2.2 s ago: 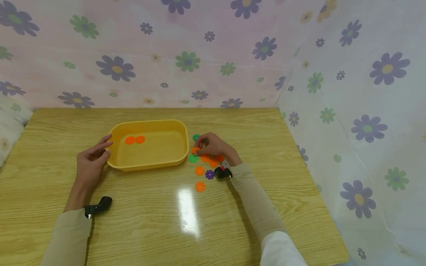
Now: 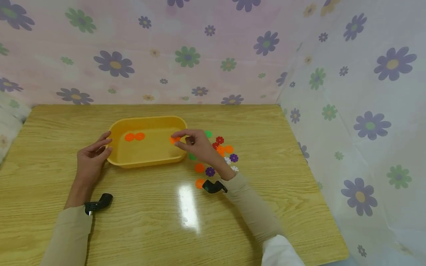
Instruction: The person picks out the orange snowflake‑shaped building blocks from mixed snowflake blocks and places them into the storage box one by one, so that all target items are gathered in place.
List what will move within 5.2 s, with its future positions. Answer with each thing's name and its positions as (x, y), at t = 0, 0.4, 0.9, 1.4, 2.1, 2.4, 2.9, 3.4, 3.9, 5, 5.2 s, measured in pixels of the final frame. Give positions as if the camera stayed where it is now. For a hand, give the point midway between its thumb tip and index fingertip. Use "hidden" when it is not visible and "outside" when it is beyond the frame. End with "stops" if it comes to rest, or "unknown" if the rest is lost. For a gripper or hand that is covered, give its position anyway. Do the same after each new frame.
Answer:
orange snowflake block: (175, 140) (167, 140) (168, 139) (164, 137) (161, 141) (160, 139) (154, 139) (153, 138) (150, 137) stops
right hand: (177, 141) (169, 142) (169, 139) (166, 137) (163, 142) (160, 141) (155, 140) (154, 138) (152, 138) stops

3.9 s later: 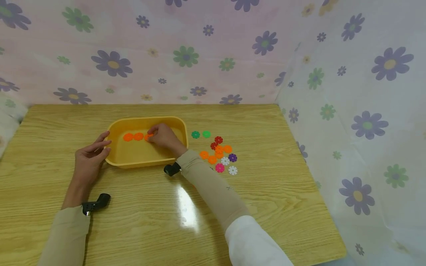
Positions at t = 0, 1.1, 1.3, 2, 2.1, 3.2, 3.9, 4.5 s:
right hand: (150, 138) (149, 138) (149, 138) (149, 137) (149, 136) (142, 127) (182, 114) (220, 138)

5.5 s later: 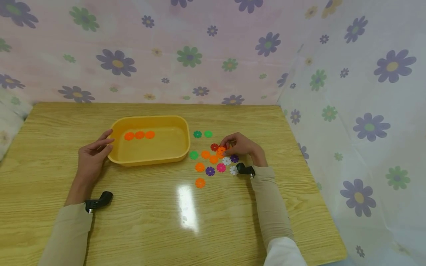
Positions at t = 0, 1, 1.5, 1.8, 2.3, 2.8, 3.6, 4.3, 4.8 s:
orange snowflake block: (222, 150) (222, 149) (220, 149) (214, 147) (202, 138) (186, 141) (171, 134) (168, 135) (156, 136)
right hand: (226, 151) (229, 150) (224, 148) (218, 146) (206, 138) (189, 141) (174, 134) (168, 134) (157, 136)

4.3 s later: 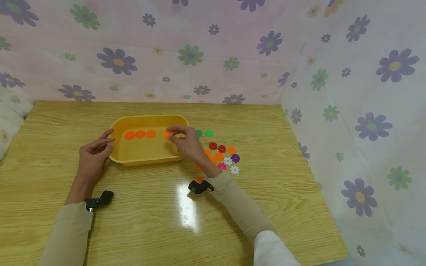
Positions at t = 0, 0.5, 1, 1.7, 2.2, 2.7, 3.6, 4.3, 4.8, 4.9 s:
orange snowflake block: (168, 134) (157, 135) (157, 133) (162, 135) stops
right hand: (169, 133) (158, 135) (156, 133) (163, 136) (162, 132) stops

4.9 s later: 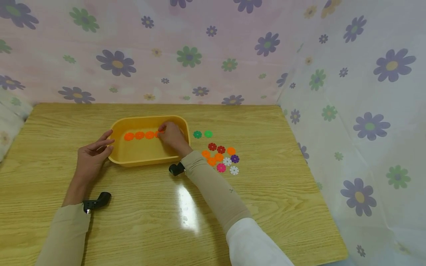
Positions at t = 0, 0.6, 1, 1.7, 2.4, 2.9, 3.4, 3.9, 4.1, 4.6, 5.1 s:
right hand: (161, 133) (161, 133) (156, 129) (177, 107) (228, 142) (231, 149) (232, 149) (232, 149) (233, 148) (233, 144) (235, 144)

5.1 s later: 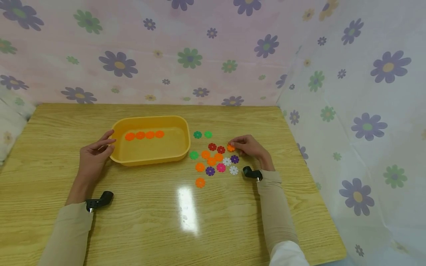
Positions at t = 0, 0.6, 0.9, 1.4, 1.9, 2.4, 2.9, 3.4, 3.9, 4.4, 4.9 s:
orange snowflake block: (231, 148) (231, 147) (230, 147) (219, 151) (203, 139) (183, 140) (176, 134) (176, 136) (173, 132) (166, 132) (168, 134)
right hand: (235, 144) (234, 147) (232, 149) (222, 149) (205, 142) (186, 143) (180, 138) (178, 137) (174, 131) (168, 131) (172, 135)

